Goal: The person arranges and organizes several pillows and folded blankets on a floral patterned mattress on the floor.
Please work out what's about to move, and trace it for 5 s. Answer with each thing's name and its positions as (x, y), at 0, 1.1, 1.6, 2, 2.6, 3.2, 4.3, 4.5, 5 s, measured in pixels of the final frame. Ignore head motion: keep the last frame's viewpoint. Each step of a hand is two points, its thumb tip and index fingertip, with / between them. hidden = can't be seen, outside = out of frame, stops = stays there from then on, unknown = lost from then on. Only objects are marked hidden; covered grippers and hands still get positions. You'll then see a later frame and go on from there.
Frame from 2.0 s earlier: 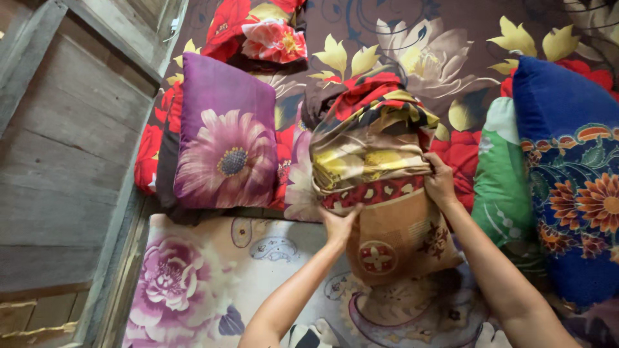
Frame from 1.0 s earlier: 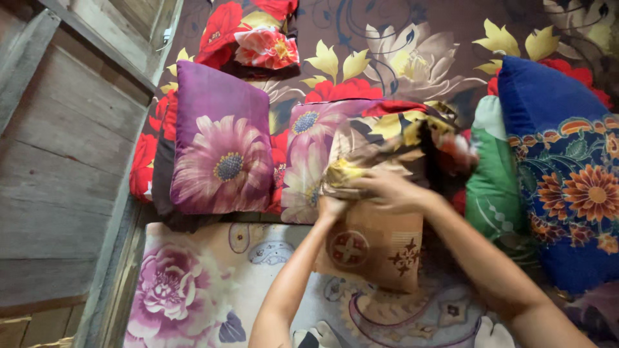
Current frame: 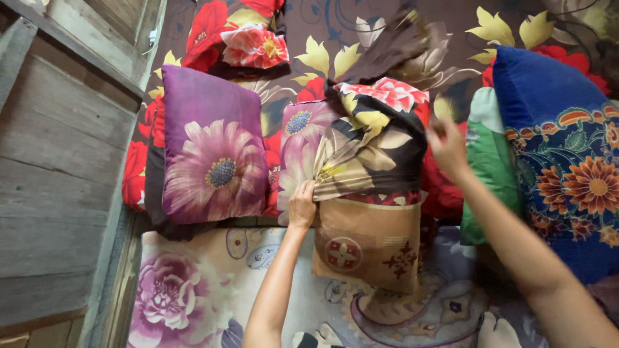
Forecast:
tan patterned pillow: (369, 234) (388, 215) (382, 214) (349, 216) (387, 215) (390, 221) (397, 205) (390, 203) (373, 199)
dark brown floral pillowcase: (375, 135) (376, 112) (356, 107) (363, 105) (398, 127) (401, 123) (398, 110) (408, 127) (356, 112)
left hand: (309, 193)/(315, 178) (357, 214)/(341, 188) (370, 178)/(345, 157) (355, 151)/(345, 133) (363, 196)/(356, 164) (368, 160)/(374, 157) (383, 155)/(385, 143) (405, 199)/(405, 195) (336, 186)/(323, 185)
right hand: (428, 134)/(428, 130) (398, 171)/(424, 141) (374, 170)/(378, 168) (364, 214)/(365, 210) (411, 205)/(419, 199) (382, 165)/(405, 144) (408, 134)/(412, 122) (403, 125)/(406, 110) (355, 174)/(345, 165)

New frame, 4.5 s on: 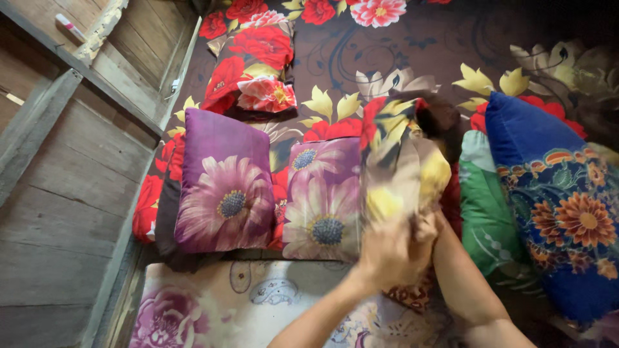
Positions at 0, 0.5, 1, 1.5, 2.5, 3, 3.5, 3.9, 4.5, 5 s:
tan patterned pillow: (389, 237) (373, 232) (375, 230) hidden hidden hidden hidden hidden hidden hidden
dark brown floral pillowcase: (403, 164) (356, 151) (351, 168) (337, 155) (355, 178) (352, 168) (361, 179) (363, 126) (361, 98) (381, 172)
left hand: (403, 229)/(403, 226) (337, 218)/(324, 218) (359, 267)/(363, 256) (372, 195)/(369, 175) (324, 226)/(298, 204) (315, 254)/(312, 254) (321, 225)/(324, 223) (292, 104)/(299, 97) outside (312, 221)/(327, 208)
right hand: (398, 164)/(401, 150) (355, 208)/(346, 200) (387, 202)/(386, 189) (373, 226)/(380, 238) (415, 138)/(412, 142) (371, 71)/(369, 58) (406, 206)/(389, 215) (437, 109)/(427, 97) outside (449, 196)/(453, 198)

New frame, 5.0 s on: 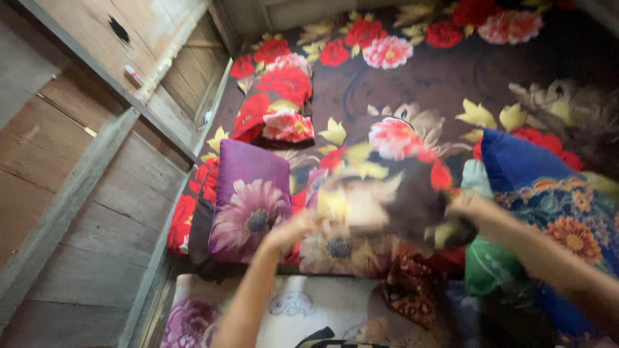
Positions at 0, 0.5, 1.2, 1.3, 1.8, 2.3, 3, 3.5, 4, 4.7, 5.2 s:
dark brown floral pillowcase: (387, 189) (386, 195) (388, 217) (390, 231) (399, 236) (382, 175) (374, 210) (374, 214) (379, 201) (373, 192) (376, 185)
left hand: (324, 230)/(337, 219) (346, 211)/(334, 208) (321, 251)/(324, 252) (331, 218)/(332, 219) (392, 176)/(384, 166) (321, 95)/(325, 91) (352, 284)/(353, 270) (350, 306)/(349, 306) (392, 333)/(391, 314) (396, 283)/(402, 280) (406, 288)/(410, 283)
right hand: (449, 211)/(453, 213) (426, 227)/(434, 223) (437, 197)/(427, 204) (438, 187)/(425, 196) (439, 172)/(431, 170) (452, 69)/(450, 66) (412, 272)/(407, 269) (383, 307)/(380, 313) (381, 323)/(379, 325) (450, 322)/(454, 336) (427, 333)/(419, 321)

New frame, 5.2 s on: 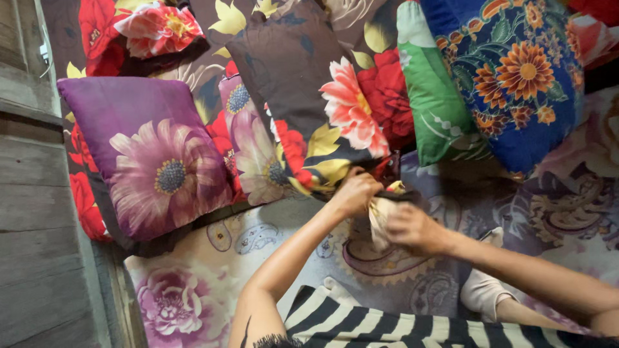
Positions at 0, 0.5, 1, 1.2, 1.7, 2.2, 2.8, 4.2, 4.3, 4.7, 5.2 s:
dark brown floral pillowcase: (308, 97) (321, 100) (315, 94) (316, 99) (319, 99) (309, 100) (308, 113) (311, 112) (311, 112) (317, 108) (311, 110)
left hand: (371, 197)/(374, 191) (392, 184)/(398, 181) (372, 184)/(374, 178) (380, 182)/(375, 175) (380, 171)/(387, 154) (363, 176)/(366, 164) (356, 217)/(354, 216) (320, 198)/(301, 158) (363, 228)/(328, 171) (377, 186)/(386, 171) (251, 149)/(260, 129)
right hand: (400, 233)/(391, 226) (402, 203)/(401, 168) (425, 171)/(423, 175) (405, 143)/(405, 147) (388, 171)/(398, 172) (376, 187)/(371, 166) (370, 192)/(362, 179) (389, 130)/(392, 138) (386, 131)/(392, 142) (389, 126)/(397, 138) (436, 99)/(405, 109)

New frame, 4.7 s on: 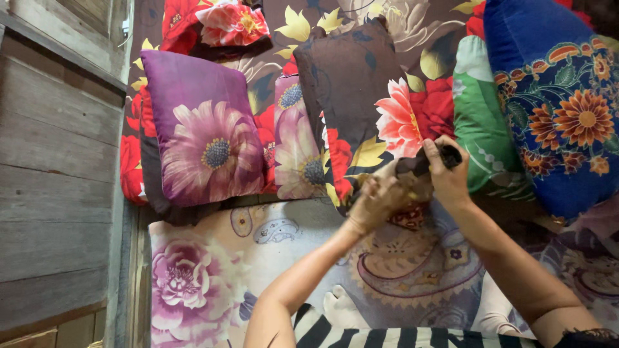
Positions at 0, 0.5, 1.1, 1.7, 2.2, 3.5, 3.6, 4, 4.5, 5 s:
left hand: (400, 200)/(412, 187) (290, 138)/(302, 122) (390, 178)/(390, 170) (392, 161)/(388, 150) (387, 173)/(388, 158) (362, 128)/(369, 147) (365, 134)/(360, 151) (384, 170)/(385, 152) (396, 191)/(406, 178) (385, 178)/(387, 173)
right hand: (426, 142)/(431, 156) (479, 123)/(446, 128) (395, 166)/(387, 146) (393, 165)/(388, 158) (399, 164)/(394, 139) (410, 224)/(423, 225) (411, 213)/(418, 218) (408, 169)/(401, 164) (392, 185)/(393, 172) (394, 177)/(388, 175)

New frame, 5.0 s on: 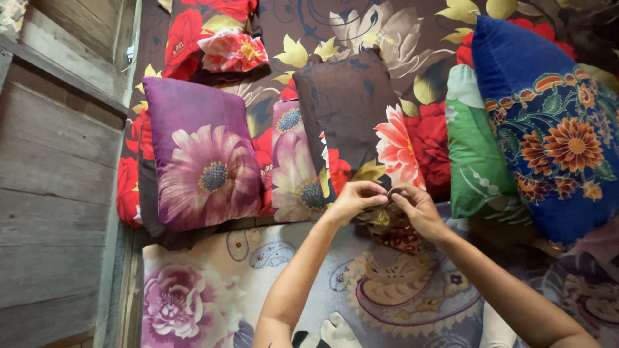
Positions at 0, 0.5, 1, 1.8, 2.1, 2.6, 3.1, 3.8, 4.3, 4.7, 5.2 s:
dark brown floral pillowcase: (355, 133) (356, 135) (358, 137) (358, 136) (357, 134) (351, 143) (354, 195) (363, 202) (344, 190) (344, 211) (357, 220)
left hand: (386, 198)/(388, 194) (386, 207)/(390, 197) (382, 198)/(388, 203) (381, 218)/(386, 211) (377, 218)/(381, 203) (338, 158)/(308, 147) (310, 210)/(302, 188) (325, 114)/(321, 98) (232, 102)/(244, 85) (288, 122)/(289, 113) (282, 105)/(294, 109)
right hand: (395, 198)/(389, 196) (393, 209)/(396, 172) (397, 201)/(398, 195) (395, 219)/(397, 215) (406, 233)/(403, 226) (401, 163)/(403, 158) (410, 170)/(402, 171) (386, 112)/(367, 101) (371, 61)/(367, 58) (374, 100)/(371, 98) (410, 62)/(390, 84)

